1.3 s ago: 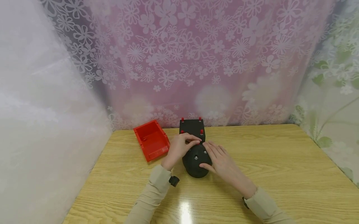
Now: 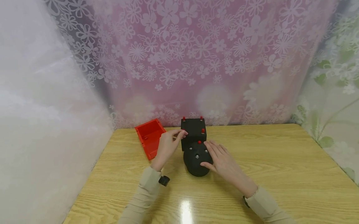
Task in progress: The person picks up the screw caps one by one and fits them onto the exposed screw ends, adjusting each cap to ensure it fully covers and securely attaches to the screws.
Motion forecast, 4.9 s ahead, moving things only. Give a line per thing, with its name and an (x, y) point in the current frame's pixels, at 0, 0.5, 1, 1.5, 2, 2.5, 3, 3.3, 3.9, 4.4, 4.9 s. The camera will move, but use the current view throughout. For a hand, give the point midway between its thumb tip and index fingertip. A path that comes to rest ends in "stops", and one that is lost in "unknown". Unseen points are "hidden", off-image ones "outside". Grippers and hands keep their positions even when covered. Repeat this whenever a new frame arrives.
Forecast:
small red screw cap: hidden hidden hidden hidden hidden hidden hidden (159, 137) (169, 141) (176, 141) (180, 141)
left hand: (190, 133) (170, 122) (158, 124) (153, 133) (154, 136) (155, 135) (162, 137) (165, 137) (174, 139) (179, 139) (183, 138)

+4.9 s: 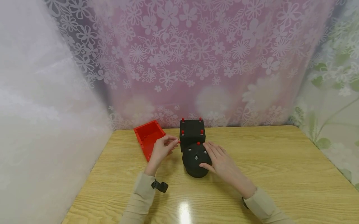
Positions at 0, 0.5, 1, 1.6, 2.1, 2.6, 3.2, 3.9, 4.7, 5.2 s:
small red screw cap: (179, 142) (184, 144) (188, 147) stops
left hand: (182, 139) (187, 141) (190, 145) (193, 146) (194, 147) (189, 140) (180, 134) (160, 123) (153, 136) (153, 136)

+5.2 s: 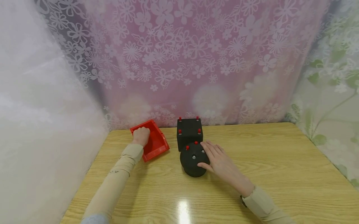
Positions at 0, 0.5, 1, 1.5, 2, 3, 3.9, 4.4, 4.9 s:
small red screw cap: hidden hidden hidden (156, 138) (157, 136) (170, 141) (185, 147) (188, 149) (192, 154)
left hand: (150, 135) (150, 137) (159, 139) (162, 138) (162, 136) (174, 139) (188, 145) (190, 147) (195, 151)

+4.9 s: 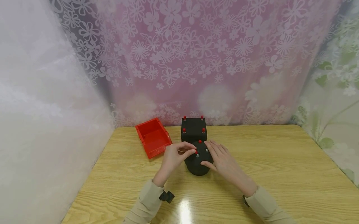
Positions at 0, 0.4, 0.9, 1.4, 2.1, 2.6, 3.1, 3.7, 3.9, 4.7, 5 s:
left hand: (199, 150) (201, 153) (202, 154) (201, 153) (185, 138) (168, 122) (159, 123) (152, 133) stops

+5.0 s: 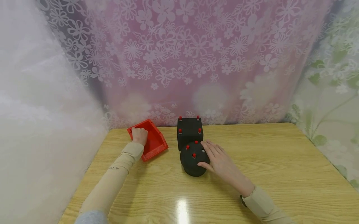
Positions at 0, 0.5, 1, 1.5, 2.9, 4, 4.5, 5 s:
small red screw cap: hidden hidden hidden (157, 136) (186, 140) (203, 148) stops
left hand: (147, 136) (151, 134) (158, 135) (162, 135) (192, 136) (208, 148) stops

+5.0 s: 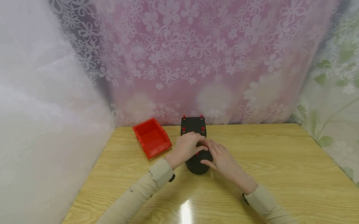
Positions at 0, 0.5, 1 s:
left hand: (211, 147) (209, 141) (193, 133)

